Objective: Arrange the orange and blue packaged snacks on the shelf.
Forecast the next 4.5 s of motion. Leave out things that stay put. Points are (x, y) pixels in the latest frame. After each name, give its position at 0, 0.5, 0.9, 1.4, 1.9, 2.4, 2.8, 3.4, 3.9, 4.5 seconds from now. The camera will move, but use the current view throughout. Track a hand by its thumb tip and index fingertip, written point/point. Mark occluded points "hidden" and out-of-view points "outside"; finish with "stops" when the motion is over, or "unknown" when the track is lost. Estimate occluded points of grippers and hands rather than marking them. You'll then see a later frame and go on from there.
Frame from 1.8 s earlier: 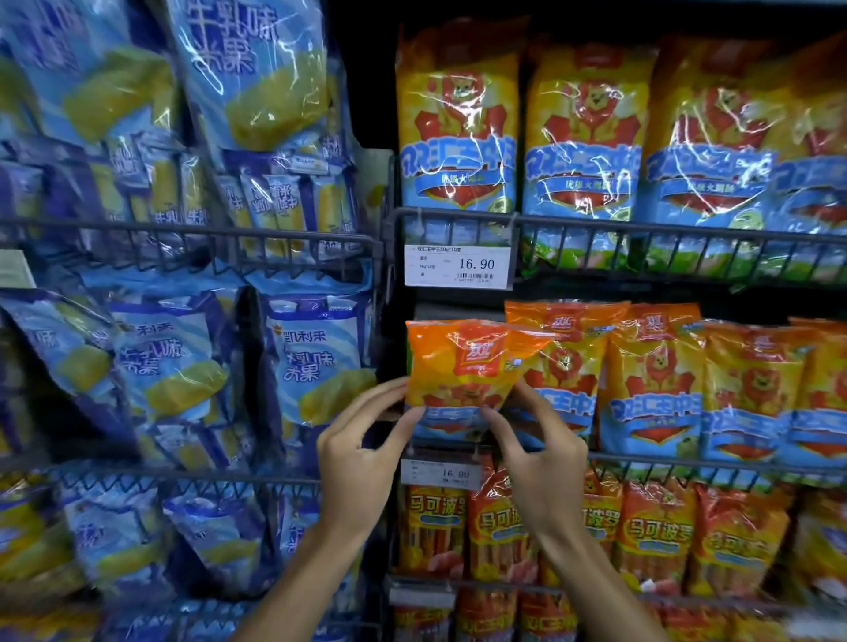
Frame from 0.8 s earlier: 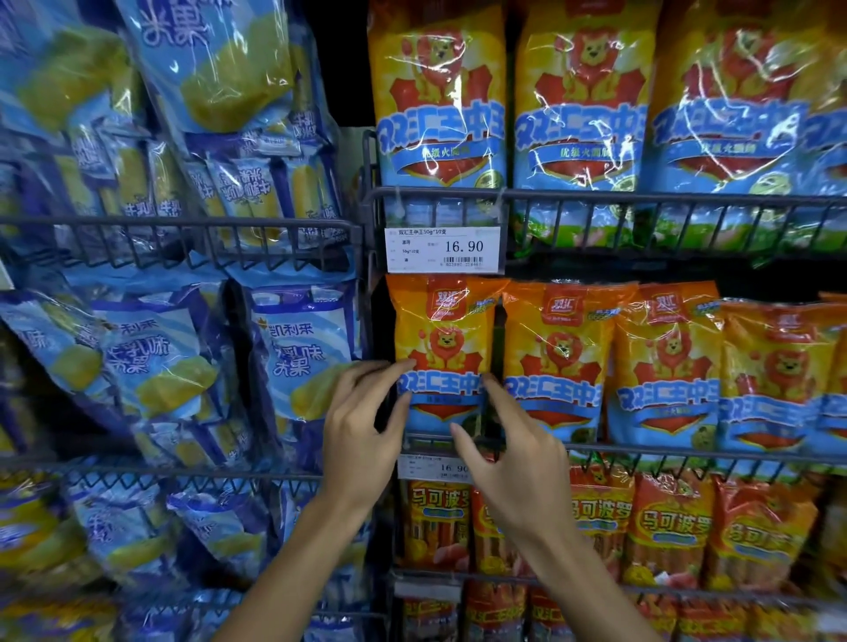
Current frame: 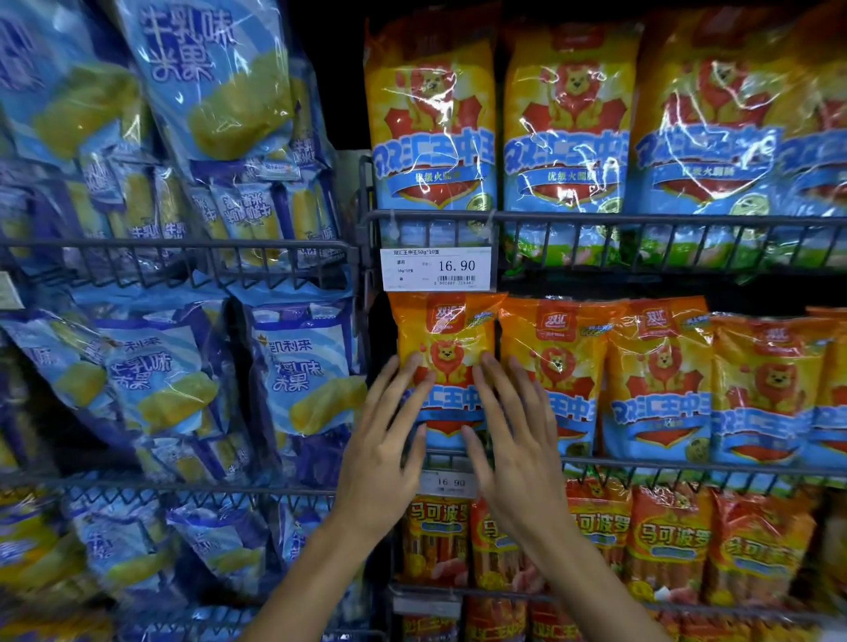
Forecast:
left hand: (426, 423)/(428, 371) (486, 433)/(483, 373) (492, 440)/(488, 375) (595, 456)/(605, 416) outside outside outside outside outside outside
right hand: (463, 423)/(483, 364) (514, 426)/(554, 360) (521, 429)/(561, 357) (676, 476)/(689, 414) outside outside outside outside outside outside

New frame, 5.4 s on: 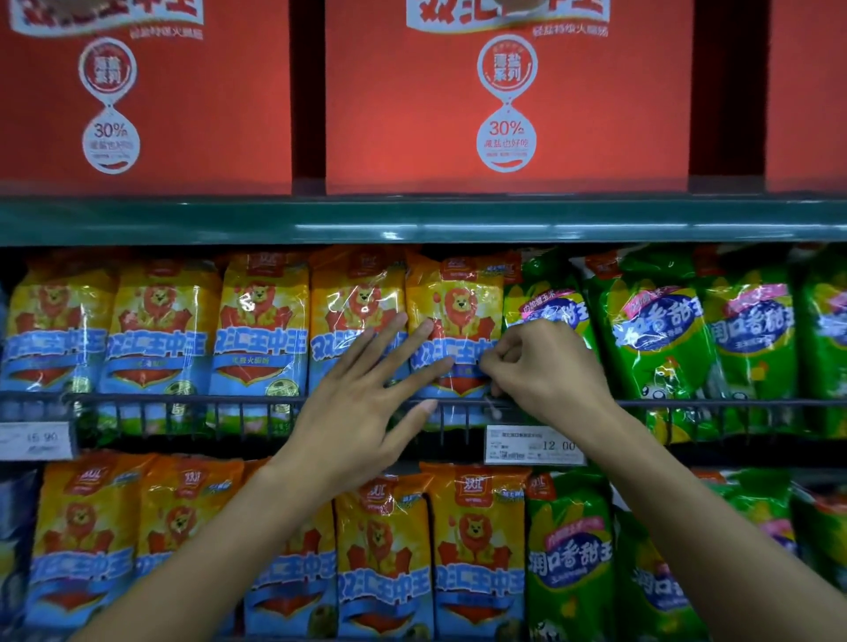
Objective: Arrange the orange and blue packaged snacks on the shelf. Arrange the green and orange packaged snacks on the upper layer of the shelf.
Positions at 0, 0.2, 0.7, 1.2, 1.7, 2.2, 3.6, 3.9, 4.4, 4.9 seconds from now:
green corn sausage pack: (658, 342) (658, 342) (658, 342) (658, 342) (658, 342) (658, 342) (663, 343) (685, 334) (673, 339) (679, 336)
left hand: (433, 397)/(448, 352) (431, 394)/(445, 351) (424, 392)/(430, 334) (413, 366)/(430, 318) (433, 389)/(441, 326) (460, 376)/(469, 321) (680, 377)/(625, 322) (711, 366)/(671, 302) (701, 369)/(663, 320) (704, 378)/(690, 324)
right hand: (484, 350)/(494, 373) (488, 354)/(493, 328) (471, 370)/(477, 305) (489, 360)/(477, 294) (472, 394)/(479, 320) (476, 371)/(484, 310) (690, 350)/(714, 353) (712, 344)/(723, 345) (713, 362)/(720, 339) (737, 350)/(743, 314)

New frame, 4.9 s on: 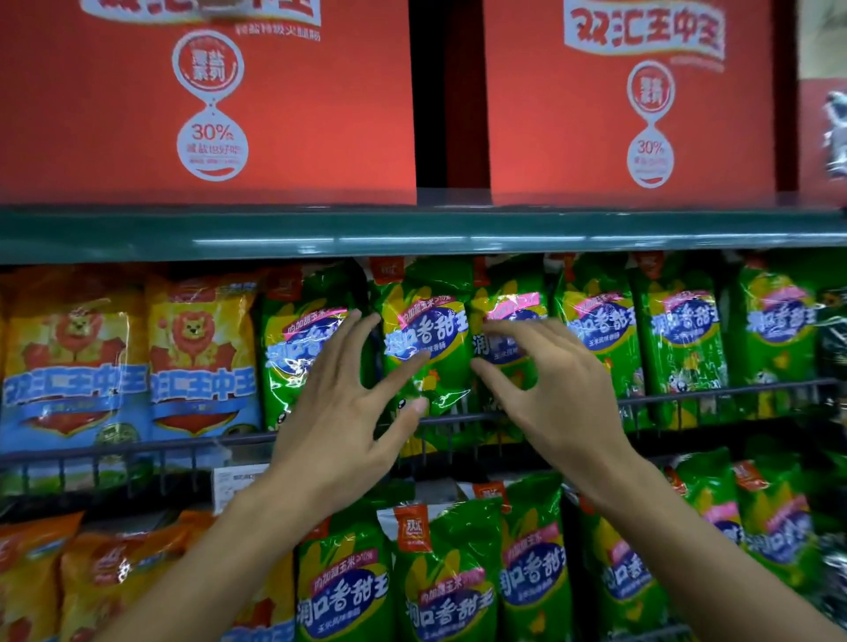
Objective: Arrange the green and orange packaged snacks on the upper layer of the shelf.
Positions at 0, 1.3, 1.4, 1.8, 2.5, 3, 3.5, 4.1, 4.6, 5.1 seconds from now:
orange and blue lion snack pack: (203, 364) (203, 364) (203, 364) (203, 364) (203, 364) (203, 364) (203, 364) (203, 364) (209, 365) (171, 365)
green corn sausage pack: (310, 355) (310, 355) (310, 355) (313, 362) (309, 362) (310, 363) (305, 358) (300, 359) (285, 360) (285, 360)
left hand: (422, 397)/(430, 339) (464, 419)/(462, 353) (457, 421)/(460, 359) (287, 416)/(283, 375) (266, 426)/(275, 375) (276, 430)/(260, 373) (283, 421)/(276, 359) (245, 425)/(236, 353) (162, 346)/(152, 285) (101, 314)/(66, 265)
right hand: (476, 363)/(486, 326) (451, 347)/(451, 302) (447, 348)/(450, 302) (359, 379)/(359, 335) (329, 397)/(359, 374) (348, 403)/(363, 385) (351, 393)/(361, 366) (312, 436)/(326, 372) (220, 336)/(265, 310) (167, 304)/(214, 281)

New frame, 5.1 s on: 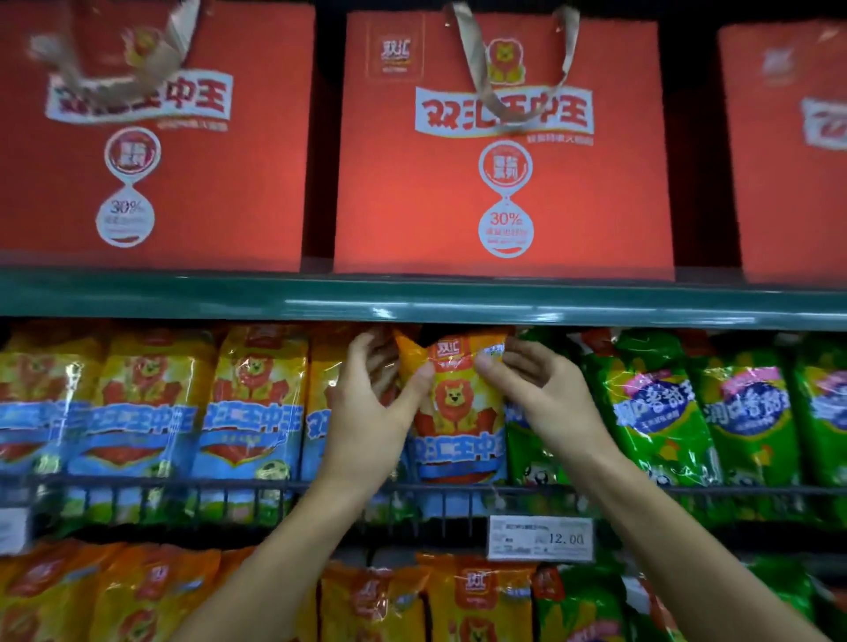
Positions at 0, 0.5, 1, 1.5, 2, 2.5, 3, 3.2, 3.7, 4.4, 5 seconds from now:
orange and blue lion snack pack: (454, 413) (463, 424) (464, 413) (464, 405) (462, 408) (464, 410) (465, 415) (464, 411) (462, 412) (489, 373) (486, 375)
left hand: (435, 368)/(396, 324) (433, 368)/(421, 347) (427, 386)/(425, 357) (457, 443)/(453, 377) (483, 447)/(474, 388) (494, 463)/(490, 386) (441, 447)/(432, 395) (447, 463)/(428, 398) (444, 414)/(414, 370) (462, 419)/(441, 356) (454, 404)/(442, 359)
right hand: (477, 362)/(489, 341) (497, 363)/(495, 348) (499, 342)/(506, 338) (477, 441)/(493, 367) (527, 430)/(534, 361) (545, 433)/(552, 361) (489, 452)/(506, 382) (459, 464)/(498, 393) (474, 423)/(498, 407) (509, 417)/(507, 386) (514, 405)/(513, 365)

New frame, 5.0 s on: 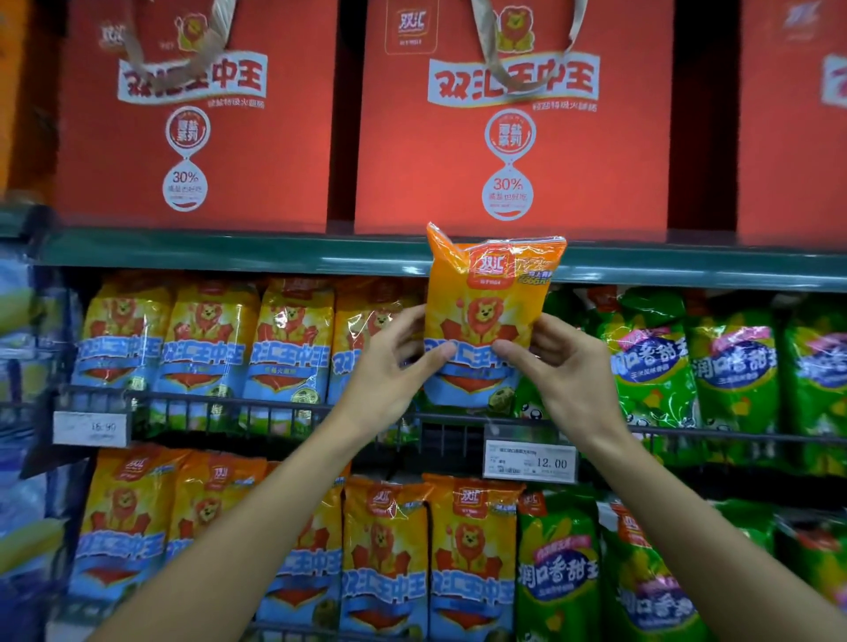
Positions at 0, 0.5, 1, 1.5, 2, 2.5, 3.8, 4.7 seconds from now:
orange and blue lion snack pack: (483, 324) (477, 363) (480, 363) (464, 361) (465, 361) (464, 364) (466, 364) (464, 356)
left hand: (450, 345)/(444, 309) (457, 372)/(456, 348) (448, 380)/(456, 328) (467, 390)/(469, 334) (471, 372)/(468, 317) (468, 362)/(466, 310) (428, 290)/(424, 294) (478, 400)/(475, 341)
right hand: (501, 347)/(505, 315) (493, 376)/(500, 352) (498, 383)/(510, 321) (473, 385)/(481, 327) (477, 377)/(485, 329) (484, 353)/(492, 317) (522, 301)/(516, 302) (480, 388)/(491, 331)

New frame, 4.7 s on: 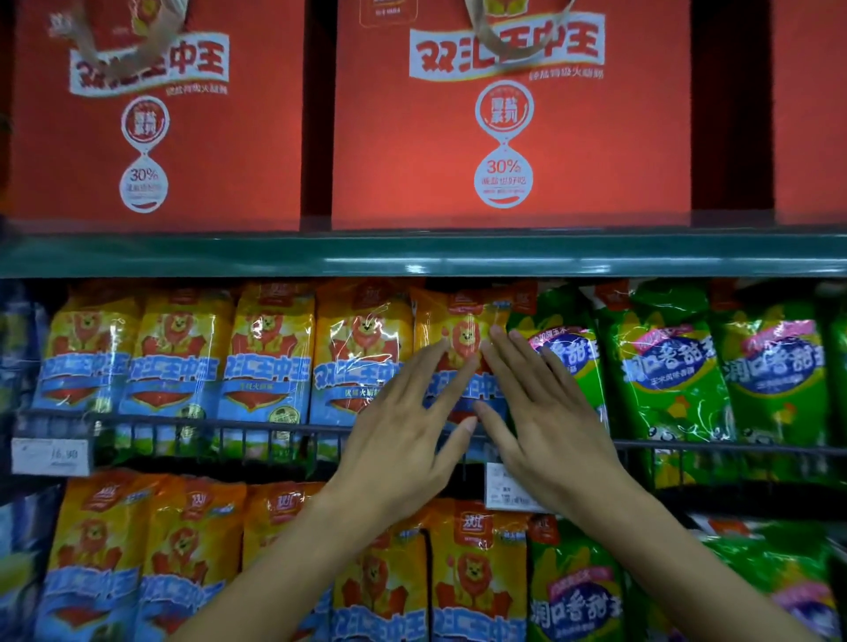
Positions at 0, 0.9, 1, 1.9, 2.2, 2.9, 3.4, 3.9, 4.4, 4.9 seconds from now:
green corn sausage pack: outside outside outside (712, 627) (706, 614) (694, 614) stops
green corn sausage pack: hidden hidden hidden (798, 610) (798, 610) (793, 612) (820, 619) (824, 629) (814, 621) (802, 601)
left hand: (477, 416)/(472, 347) (475, 438)/(472, 372) (467, 471)/(473, 406) outside/(627, 585) (682, 636)/(628, 572) outside outside outside/(774, 629) outside/(820, 617) outside/(840, 595)
right hand: (478, 402)/(491, 335) (540, 421)/(543, 366) (562, 453)/(561, 395) outside/(758, 621) (742, 638)/(740, 607) outside/(842, 617) outside outside outside outside

